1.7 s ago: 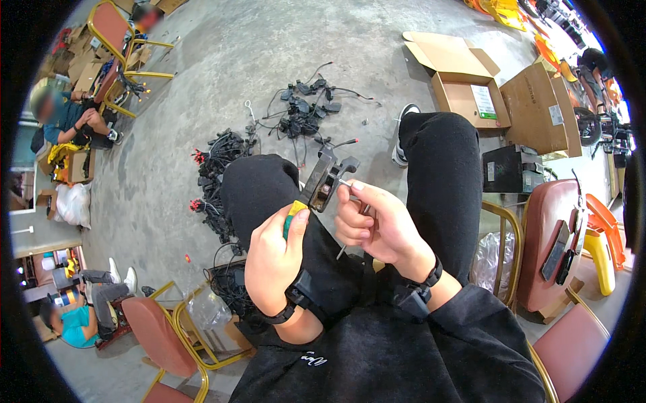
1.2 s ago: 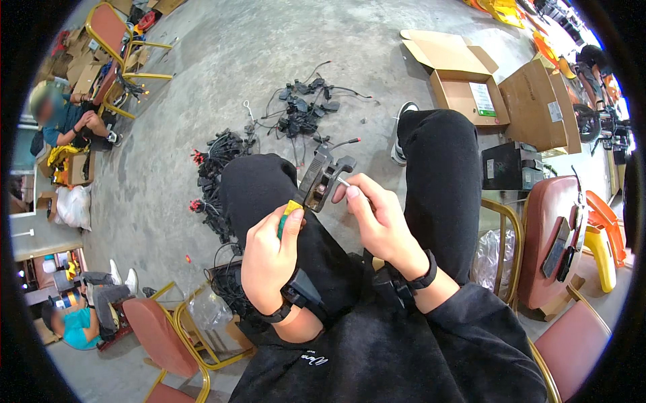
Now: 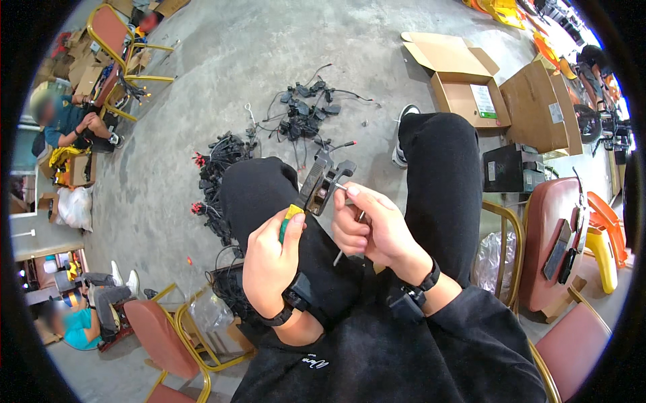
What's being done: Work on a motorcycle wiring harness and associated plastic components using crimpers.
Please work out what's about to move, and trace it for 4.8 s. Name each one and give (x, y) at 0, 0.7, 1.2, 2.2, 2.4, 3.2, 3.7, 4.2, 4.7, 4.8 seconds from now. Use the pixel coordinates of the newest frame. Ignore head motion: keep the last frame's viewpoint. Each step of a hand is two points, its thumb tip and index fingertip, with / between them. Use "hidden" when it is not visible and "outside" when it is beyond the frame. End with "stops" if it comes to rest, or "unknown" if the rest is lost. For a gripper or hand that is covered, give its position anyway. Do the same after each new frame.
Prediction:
pliers with green and yellow handles: (295, 210) (296, 212) (298, 209) (306, 207) (303, 211) (297, 222) (292, 220) (297, 217) stops
silver hex key: (359, 217) (346, 190) (345, 188) (367, 219) (367, 216) (362, 226) (356, 207) (353, 217) (361, 218) (365, 216)
left hand: (296, 212)/(298, 220) (300, 216)/(298, 214) (304, 212)/(300, 217) (317, 222)/(306, 211) (311, 224)/(301, 203) (302, 234)/(293, 213) (304, 230)/(291, 214) (307, 228)/(295, 213) stops
right hand: (354, 186)/(343, 207) (349, 193)/(340, 207) (349, 192)/(339, 204) (363, 181)/(357, 194) (359, 184)/(354, 201) (353, 194)/(346, 212) (341, 208)/(342, 210) (350, 196)/(343, 222) (355, 190)/(356, 212) (357, 188)/(358, 205)

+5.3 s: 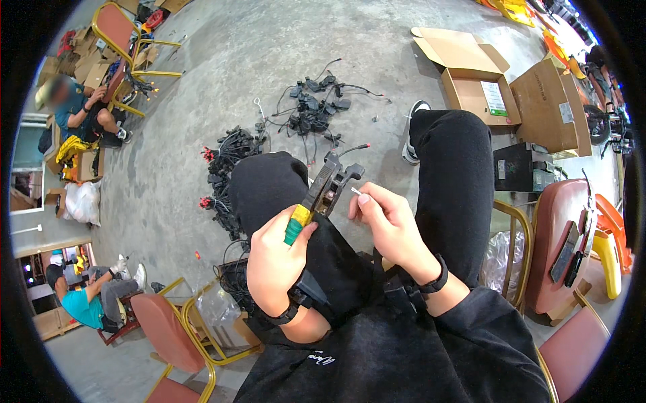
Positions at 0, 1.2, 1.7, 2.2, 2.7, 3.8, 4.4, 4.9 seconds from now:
silver hex key: (357, 192) (351, 191) (351, 191) (372, 214) (369, 218) (351, 191) (371, 214) (350, 189)
right hand: (358, 196)/(354, 213) (356, 192)/(350, 215) (354, 196)/(349, 202) (362, 186)/(360, 208) (360, 189)/(359, 209) (354, 195)/(350, 204) (361, 184)/(364, 204) (352, 196)/(349, 205)

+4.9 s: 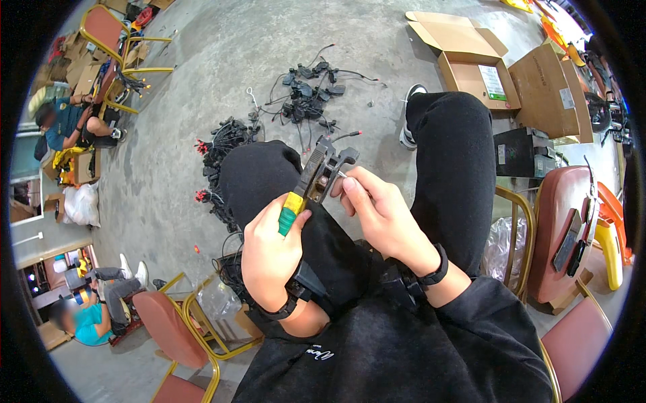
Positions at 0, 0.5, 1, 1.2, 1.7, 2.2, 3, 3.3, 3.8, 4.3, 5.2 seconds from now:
pliers with green and yellow handles: (295, 203) (301, 199) (303, 199) (303, 199) (299, 201) (307, 195) (304, 199) (307, 198) (303, 201) (308, 198) (303, 201)
silver hex key: (344, 176) (348, 174) (369, 197) (372, 196) (348, 176) (371, 196) (368, 204) (371, 200) (367, 201) (375, 197) (371, 204)
right hand: (345, 184)/(344, 193) (355, 174)/(351, 189) (359, 168)/(351, 193) (361, 166)/(363, 186) (349, 179)/(342, 197) (365, 165)/(363, 182) (359, 172)/(351, 197) (362, 168)/(362, 192) (359, 172)/(351, 197) (364, 167)/(364, 188) (357, 171)/(356, 195)

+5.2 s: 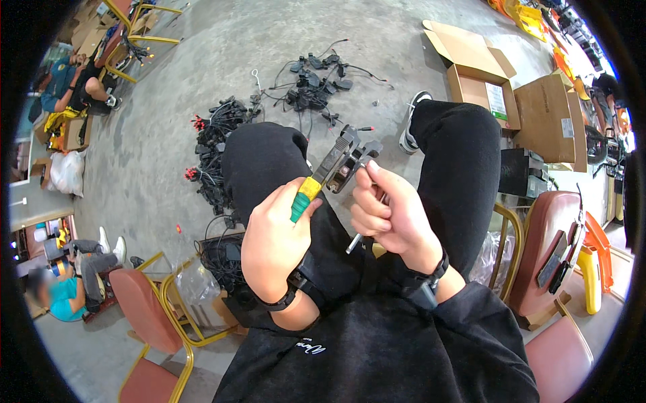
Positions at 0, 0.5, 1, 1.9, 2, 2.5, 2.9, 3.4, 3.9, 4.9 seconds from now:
silver hex key: (383, 198) (359, 172) (359, 170) (382, 194) (378, 196) (386, 196) (359, 166) (380, 194) (362, 163) (357, 166)
right hand: (372, 164)/(369, 188) (362, 171)/(352, 193) (359, 175)/(359, 190) (375, 162)/(370, 184) (375, 161)/(370, 186) (376, 163)/(376, 182) (357, 176)/(362, 179) (372, 162)/(368, 185) (361, 172)/(351, 183) (359, 173)/(349, 188)

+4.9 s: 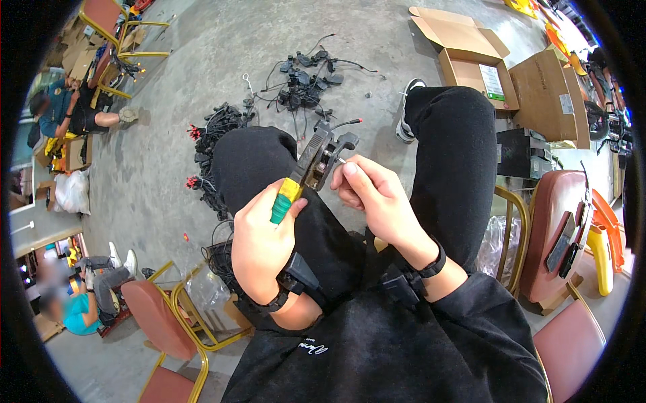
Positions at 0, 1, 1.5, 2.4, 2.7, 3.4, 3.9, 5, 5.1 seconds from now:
silver hex key: (343, 162) (361, 189) (346, 161) (366, 192) (367, 192) (356, 190) (348, 162) stops
right hand: (345, 168)/(337, 185) (354, 159)/(346, 184) (347, 168)/(351, 167) (355, 157)/(352, 184) (356, 158)/(352, 185) (350, 166)/(347, 189) (350, 164)/(348, 189) (351, 166)/(351, 173) (352, 164)/(346, 182)

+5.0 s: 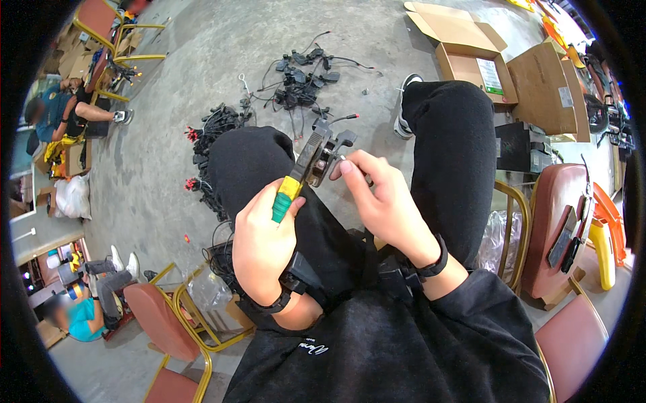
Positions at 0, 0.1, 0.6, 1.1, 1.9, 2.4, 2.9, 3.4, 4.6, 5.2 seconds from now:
silver hex key: (342, 158) (344, 157) (365, 186) (340, 159) (355, 173) (359, 185) (339, 159) (361, 188) (345, 162) (368, 191)
right hand: (346, 164)/(346, 171) (347, 162)/(342, 180) (354, 154)/(349, 180) (343, 163)/(336, 180) (341, 170)/(346, 169) (349, 155)/(339, 184) (339, 170)/(344, 171) (349, 155)/(338, 183) (350, 164)/(342, 185) (356, 155)/(348, 184)

